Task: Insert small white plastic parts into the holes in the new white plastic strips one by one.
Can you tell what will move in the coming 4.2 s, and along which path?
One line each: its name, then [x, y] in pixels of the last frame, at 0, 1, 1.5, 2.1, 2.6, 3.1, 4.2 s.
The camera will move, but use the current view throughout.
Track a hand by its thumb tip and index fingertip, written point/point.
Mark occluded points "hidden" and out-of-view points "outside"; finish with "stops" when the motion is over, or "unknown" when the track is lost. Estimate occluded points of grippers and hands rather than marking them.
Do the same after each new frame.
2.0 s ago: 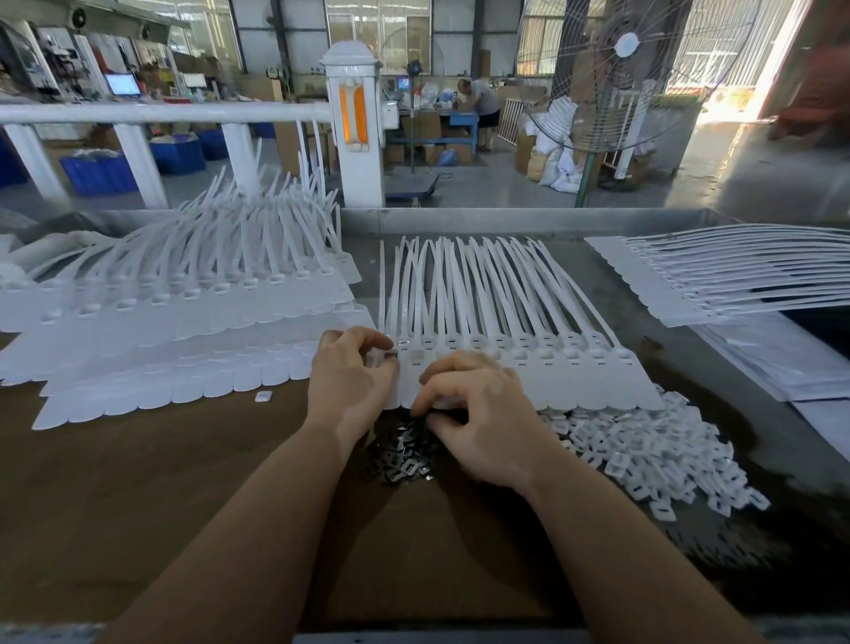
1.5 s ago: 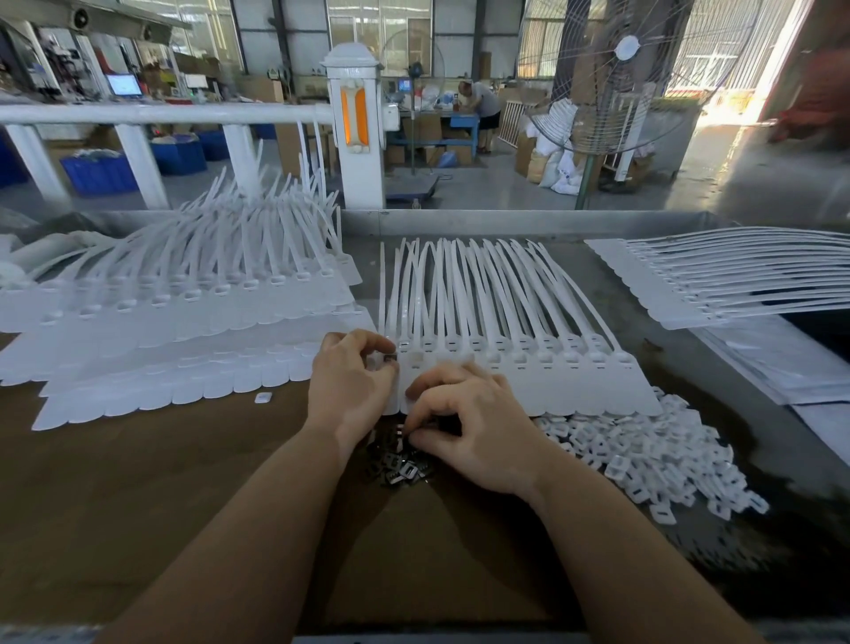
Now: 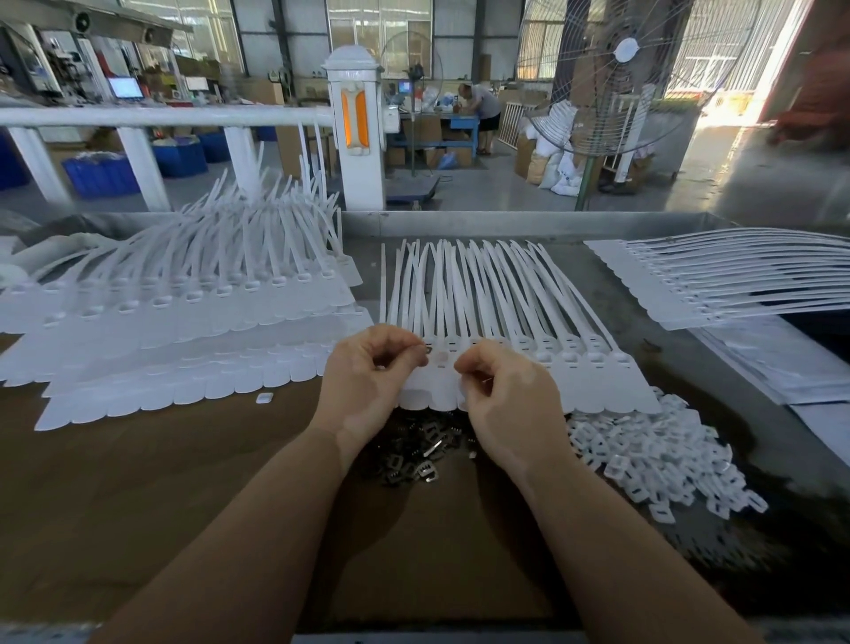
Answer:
small metal clip: [428, 349] [406, 342] [413, 351] [416, 358] stops
left hand: [423, 350]/[427, 349] [401, 334]/[406, 334] [408, 335]/[413, 344] [414, 344]/[414, 347] [395, 347]/[411, 341] [392, 349]/[421, 351] [383, 352]/[417, 351]
right hand: [466, 370]/[455, 363] [463, 375]/[452, 372] [466, 377]/[453, 372] [465, 379]/[452, 376] [464, 378]/[452, 377] [463, 378]/[451, 376] [402, 432]/[397, 428]

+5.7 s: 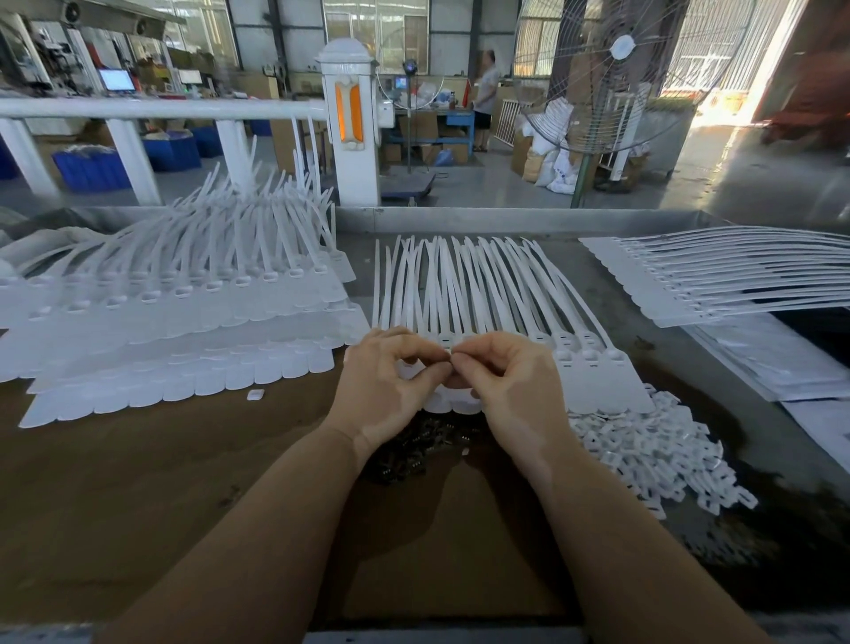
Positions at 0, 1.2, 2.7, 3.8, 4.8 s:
small metal clip: [449, 353] [427, 355] stops
left hand: [454, 360]/[456, 357] [422, 343]/[424, 349] [420, 339]/[424, 348] [431, 352]/[435, 357] [422, 346]/[423, 353]
right hand: [454, 353]/[447, 352] [463, 361]/[451, 358] [405, 410]/[398, 400] [442, 370]/[429, 359] [479, 361]/[464, 353]

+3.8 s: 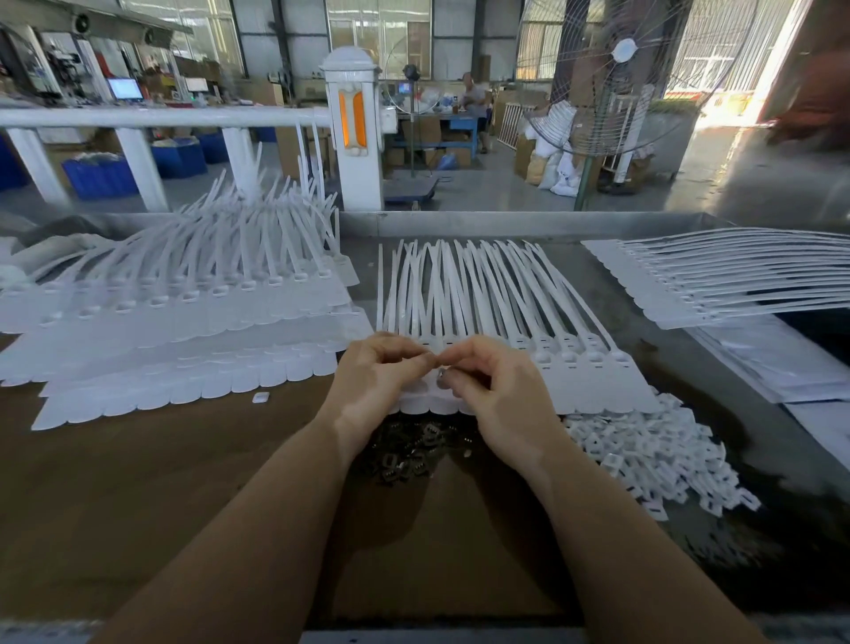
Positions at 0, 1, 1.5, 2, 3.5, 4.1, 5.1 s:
small metal clip: hidden hidden hidden hidden hidden [428, 376] [482, 344]
left hand: [434, 353]/[439, 358] [425, 347]/[426, 355] [442, 348]/[439, 348] [445, 356]/[441, 356] [378, 356]/[406, 337] [380, 352]/[409, 339] [423, 368]/[413, 315]
right hand: [445, 371]/[432, 360] [482, 362]/[467, 354] [477, 365]/[465, 360] [478, 365]/[464, 360] [395, 435]/[390, 429] [426, 371]/[424, 378] [485, 345]/[479, 342]

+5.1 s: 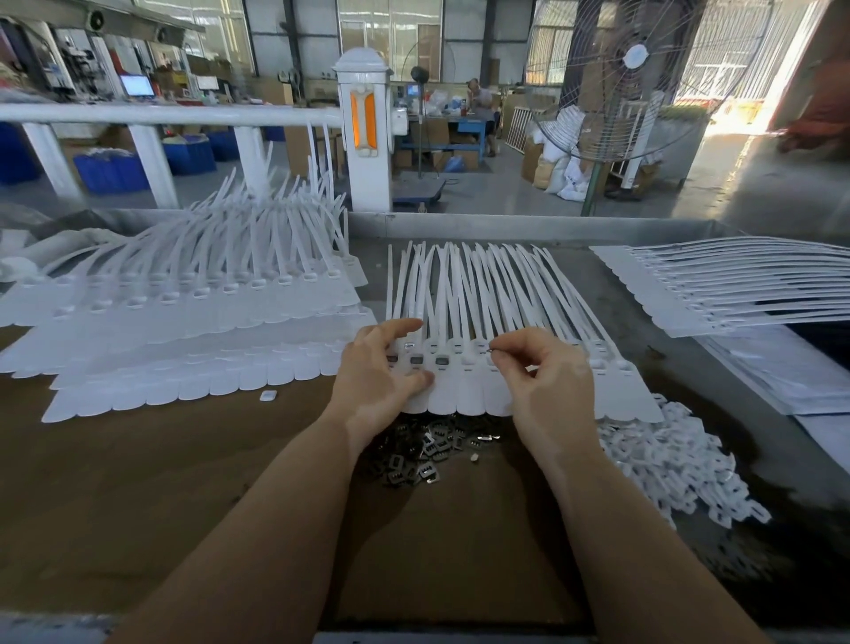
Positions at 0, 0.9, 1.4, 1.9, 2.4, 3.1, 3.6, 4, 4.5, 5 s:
small metal clip: [490, 348] [472, 369] [471, 370] [465, 353] [470, 362] stops
small metal clip: hidden hidden hidden hidden hidden hidden hidden [422, 423] [428, 400] [463, 367]
left hand: [430, 370]/[421, 317] [458, 358]/[461, 359] [477, 357]/[472, 360] [461, 333]/[463, 342] [476, 356]/[465, 353] [419, 355]/[417, 344] [422, 365]/[417, 346] [422, 364]/[417, 347] [422, 362]/[417, 347] [451, 370]/[458, 367]
right hand: [493, 349]/[487, 346] [480, 366]/[473, 355] [473, 374]/[463, 361] [489, 353]/[482, 347] [493, 356]/[483, 347] [475, 377]/[449, 377] [411, 441]/[409, 433] [416, 416]/[413, 419] [430, 398]/[418, 398] [469, 361]/[464, 342]

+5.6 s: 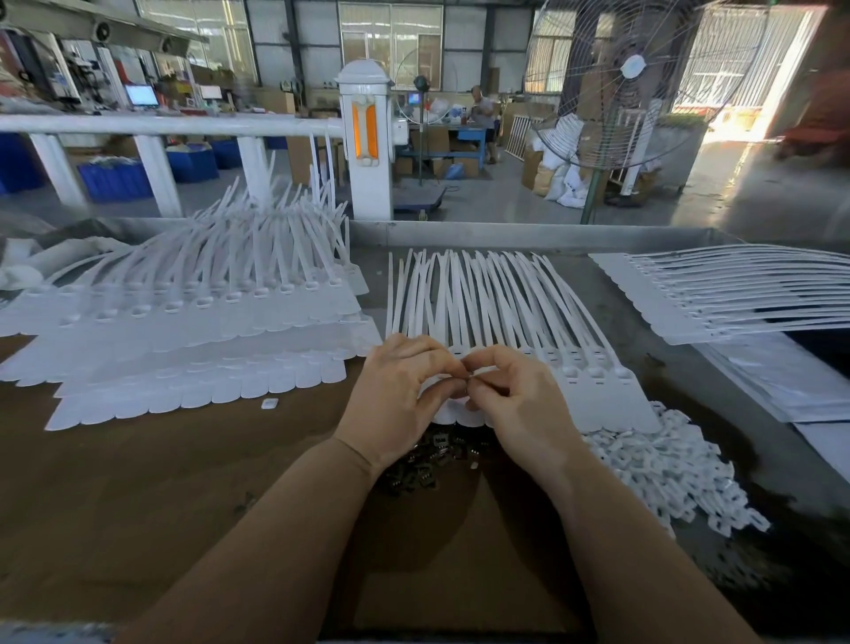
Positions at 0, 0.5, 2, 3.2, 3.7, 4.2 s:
small metal clip: [467, 378] [458, 379] [493, 361] stops
left hand: [462, 379]/[465, 375] [452, 370]/[456, 373] [490, 345]/[484, 352] [451, 347]/[459, 352] [434, 368]/[443, 371] [431, 370]/[442, 374]
right hand: [469, 379]/[453, 369] [509, 359]/[493, 352] [539, 351]/[526, 342] [506, 359]/[493, 352] [423, 441]/[420, 430] [423, 443]/[422, 436]

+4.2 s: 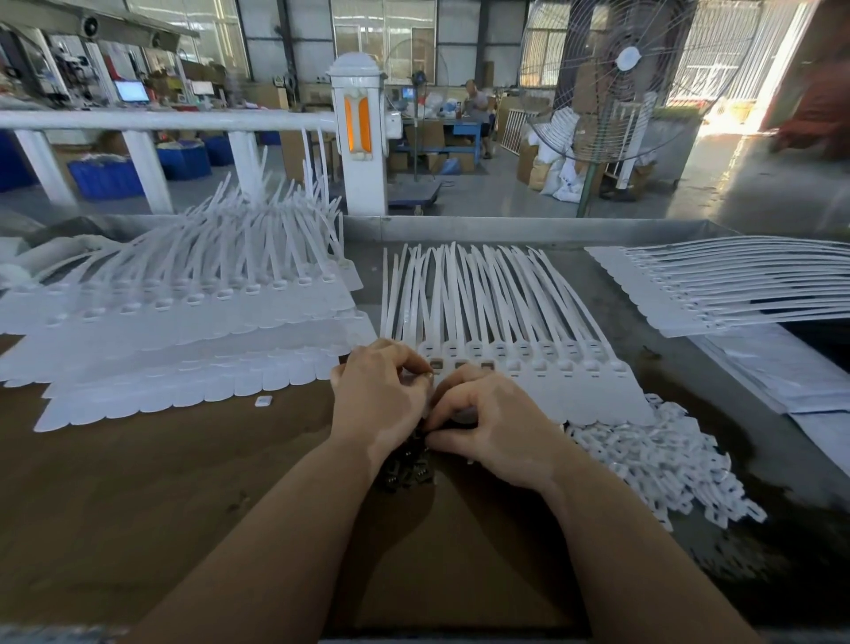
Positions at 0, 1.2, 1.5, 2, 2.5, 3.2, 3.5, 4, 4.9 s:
small metal clip: [425, 433] [469, 372] [458, 371] [440, 359] [458, 337] [512, 354] [512, 357] [511, 360] hidden
left hand: [427, 366]/[438, 370] [474, 379]/[469, 378] [462, 366]/[457, 373] [438, 356]/[441, 345] [458, 337]/[461, 334] [514, 353]/[513, 351] [515, 354]/[507, 353] [518, 357]/[504, 349] [425, 359]/[431, 358]
right hand: [419, 439]/[419, 432] [471, 370]/[462, 360] [513, 353]/[500, 345] [538, 373]/[515, 350] [543, 367]/[518, 349] [546, 367]/[533, 343] [547, 364]/[531, 344] [548, 362]/[532, 345] [440, 413]/[419, 413]

